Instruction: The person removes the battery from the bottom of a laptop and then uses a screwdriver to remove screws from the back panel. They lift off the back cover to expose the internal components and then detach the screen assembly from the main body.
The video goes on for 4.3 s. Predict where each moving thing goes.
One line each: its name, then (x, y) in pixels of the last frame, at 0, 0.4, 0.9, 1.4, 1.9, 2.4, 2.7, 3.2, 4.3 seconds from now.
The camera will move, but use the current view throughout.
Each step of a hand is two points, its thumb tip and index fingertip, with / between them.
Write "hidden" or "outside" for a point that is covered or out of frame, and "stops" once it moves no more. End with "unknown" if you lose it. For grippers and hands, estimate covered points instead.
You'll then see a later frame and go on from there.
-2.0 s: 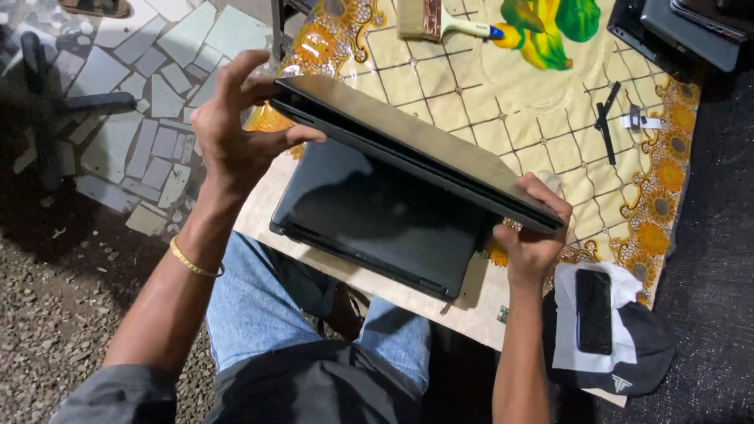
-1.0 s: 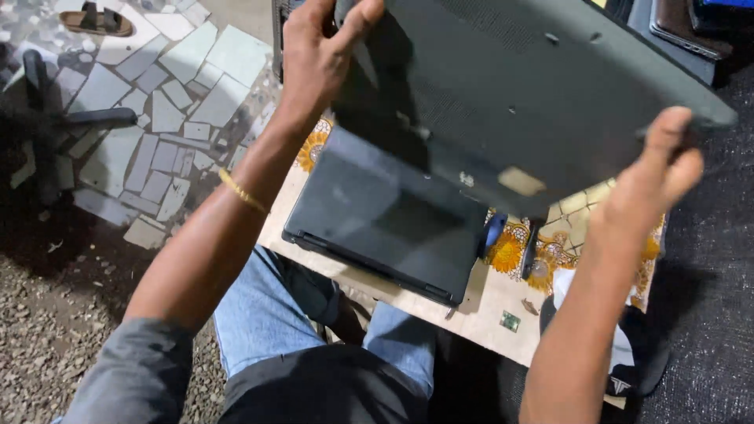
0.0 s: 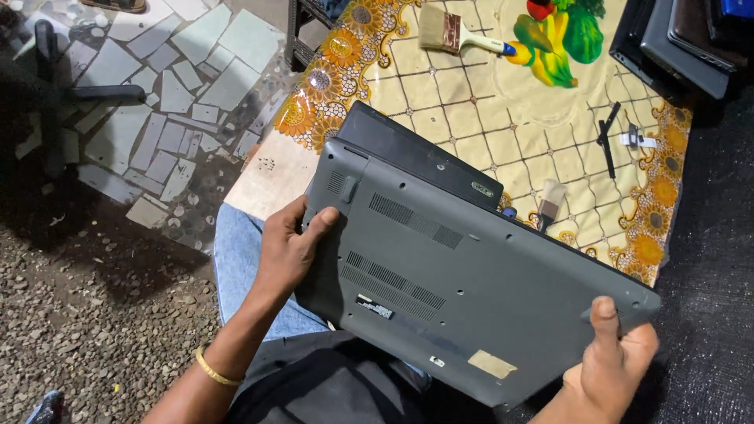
gray laptop: (459, 277) (421, 302) (409, 336) (428, 348) (407, 330) (422, 214) (410, 211) (398, 209) (389, 211)
left hand: (331, 209)/(336, 212) (318, 229)/(294, 258) (306, 290)/(290, 309) (321, 316)/(291, 331) (330, 268)/(295, 292) (352, 151)/(333, 130) (346, 147)/(328, 135) (392, 172)/(396, 137) (468, 176)/(455, 158)
right hand: (605, 300)/(595, 309) (564, 275)/(543, 283) (548, 328)/(537, 318) (557, 374)/(553, 366) (549, 329)/(535, 324) (542, 191)/(546, 185) (526, 186)/(525, 179) (475, 192)/(503, 176) (474, 191)/(486, 178)

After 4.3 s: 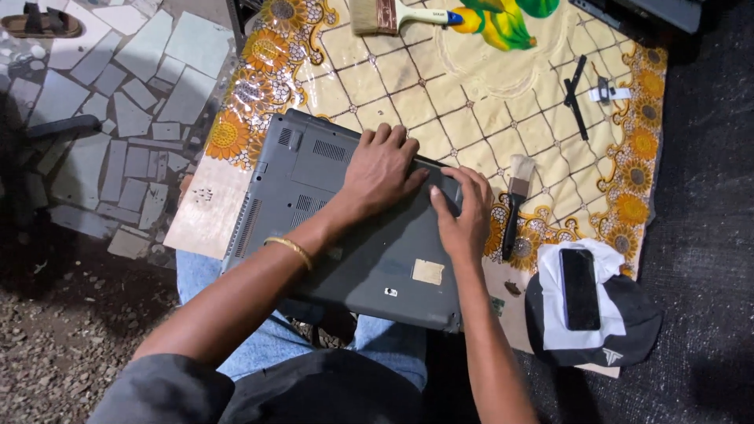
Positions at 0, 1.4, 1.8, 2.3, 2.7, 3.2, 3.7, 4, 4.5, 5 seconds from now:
left hand: (425, 172)/(409, 154) (425, 154)/(407, 157) (440, 186)/(406, 165) (467, 193)/(440, 164) (485, 191)/(456, 168) (487, 183)/(459, 169) (478, 176)/(456, 164) (470, 179)/(455, 162) (477, 153)/(465, 156) (403, 222)/(392, 164)
right hand: (433, 189)/(443, 172) (481, 194)/(482, 183) (478, 193)/(482, 179) (477, 190)/(481, 176) (479, 195)/(481, 179) (481, 188)/(480, 177) (476, 186)/(472, 171) (477, 179)/(478, 169) (469, 183)/(464, 173) (464, 186)/(466, 176)

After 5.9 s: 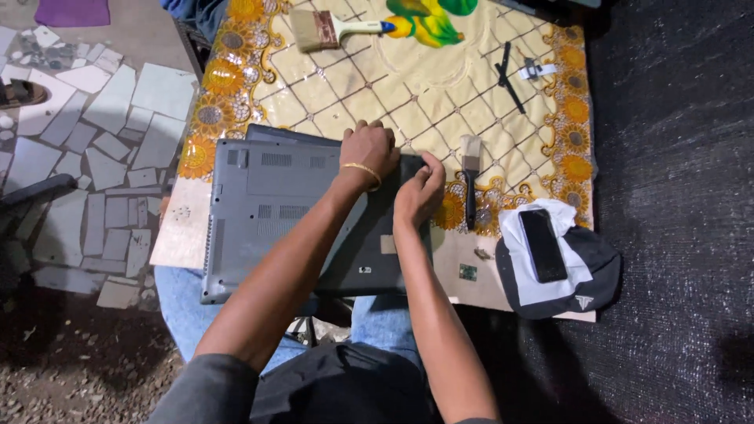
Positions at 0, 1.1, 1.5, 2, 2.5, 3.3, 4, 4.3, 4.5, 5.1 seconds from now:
long narrow access panel: hidden hidden hidden hidden (328, 178) (329, 167) (386, 112) (415, 149) (426, 130) (404, 90)
left hand: (394, 151)/(388, 150) (420, 156)/(410, 158) (423, 154)/(409, 156) (421, 154)/(409, 158) (393, 135)/(371, 154) (394, 140)/(369, 147) (458, 142)/(453, 126) (439, 195)/(427, 177) (374, 202)/(367, 190) (228, 246)/(199, 234)
right hand: (428, 170)/(423, 156) (436, 176)/(432, 157) (434, 177)/(433, 157) (436, 180)/(435, 159) (403, 163)/(413, 168) (415, 157)/(421, 162) (463, 166)/(440, 154) (474, 170)/(452, 176) (487, 148)/(467, 157) (421, 207)/(429, 192)

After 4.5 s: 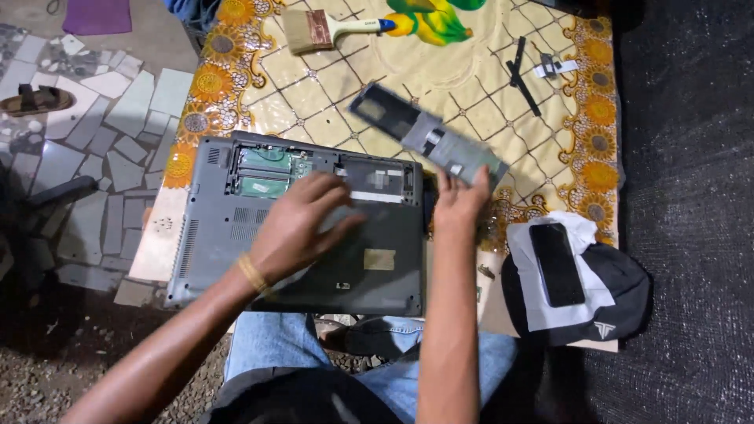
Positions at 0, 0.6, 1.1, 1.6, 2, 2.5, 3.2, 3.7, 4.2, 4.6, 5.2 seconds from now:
gray laptop: (300, 227) (303, 231) (297, 238) (302, 225) (310, 216) (311, 215) (316, 216) (312, 215) (315, 239) (311, 245) (340, 177)
long narrow access panel: (429, 138) (404, 94) stops
left hand: (361, 221)/(355, 207) (206, 265)/(179, 251) (206, 254)/(167, 229) (237, 178)/(205, 160) (223, 129)/(217, 126) (219, 127)/(209, 133) (245, 108)/(232, 117) (225, 101)/(221, 110) (195, 116)/(192, 144) (163, 143)/(165, 184) (132, 53)/(138, 125)
right hand: (495, 158)/(475, 167) (415, 226)/(427, 208) (386, 262)/(407, 239) (397, 202)/(419, 194) (406, 198)/(421, 192) (408, 201)/(422, 196) (417, 203)/(430, 197) (419, 208)/(435, 199) (458, 209)/(449, 211) (463, 210)/(446, 201) (544, 199)/(547, 163)

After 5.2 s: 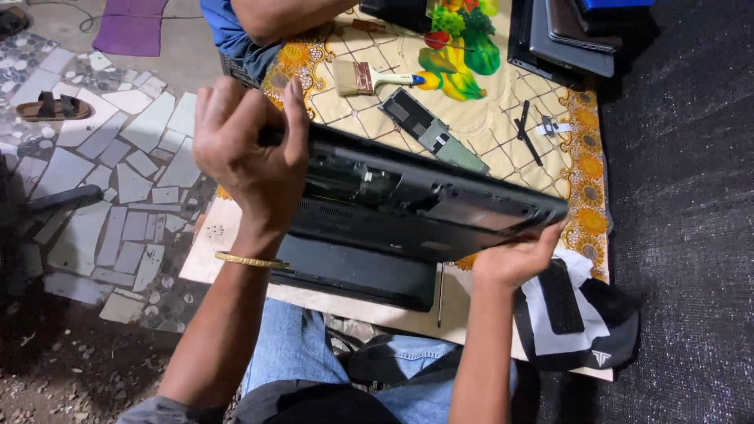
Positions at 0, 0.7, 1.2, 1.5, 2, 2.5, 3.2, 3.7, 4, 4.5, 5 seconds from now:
gray laptop: (401, 194) (390, 223) (386, 235) (390, 240) (392, 205) (397, 178) (400, 182) (377, 237) (374, 238) (374, 206) (371, 169)
clear plastic drive caddy: (483, 217) (483, 217) (483, 217) (483, 217) (483, 217) (437, 244) (385, 338) (544, 203) stops
left hand: (289, 85)/(275, 137) (330, 223)/(305, 197) (331, 229)/(303, 212) (326, 232)/(298, 228) (335, 196)/(295, 176) (350, 160)/(311, 136) (355, 178)/(317, 162) (323, 242)/(302, 242) (325, 234)/(300, 236) (312, 197)/(294, 180) (439, 170)/(428, 166)
right hand: (562, 226)/(560, 199) (529, 244)/(501, 231) (515, 277)/(499, 247) (499, 298)/(488, 253) (507, 249)/(502, 214) (463, 255)/(457, 257) (392, 336)/(388, 350) (538, 223)/(529, 228) (545, 275)/(523, 221) (489, 242)/(476, 224) (494, 185)/(482, 183)

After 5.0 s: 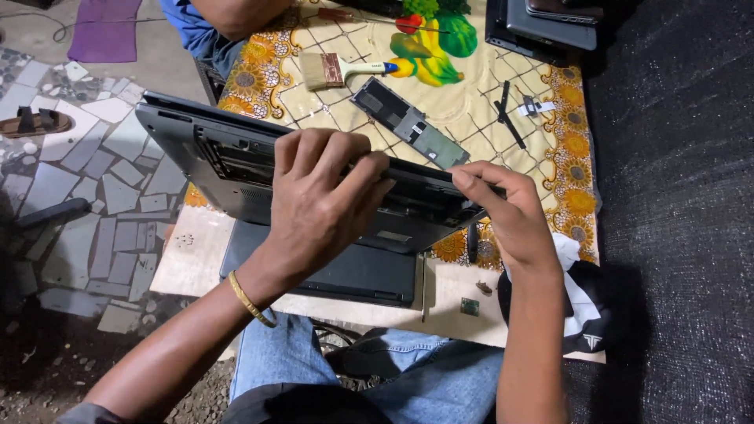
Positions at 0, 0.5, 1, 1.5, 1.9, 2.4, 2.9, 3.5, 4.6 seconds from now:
gray laptop bottom cover: hidden hidden hidden hidden (331, 190) (333, 192) (335, 195) (320, 183) (320, 241)
left hand: (392, 168)/(379, 164) (400, 170)/(379, 164) (389, 174)/(374, 151) (226, 165)/(193, 99) (242, 166)/(186, 103) (248, 151)/(198, 123) (307, 153)/(230, 137) (398, 179)/(368, 149) (350, 241)/(333, 212)
right hand: (458, 177)/(448, 175) (425, 169)/(410, 157) (425, 162)/(417, 155) (425, 163)/(419, 156) (424, 153)/(421, 149) (422, 141)/(421, 133) (424, 142)/(422, 136) (426, 139)/(425, 141) (435, 197)/(430, 169)

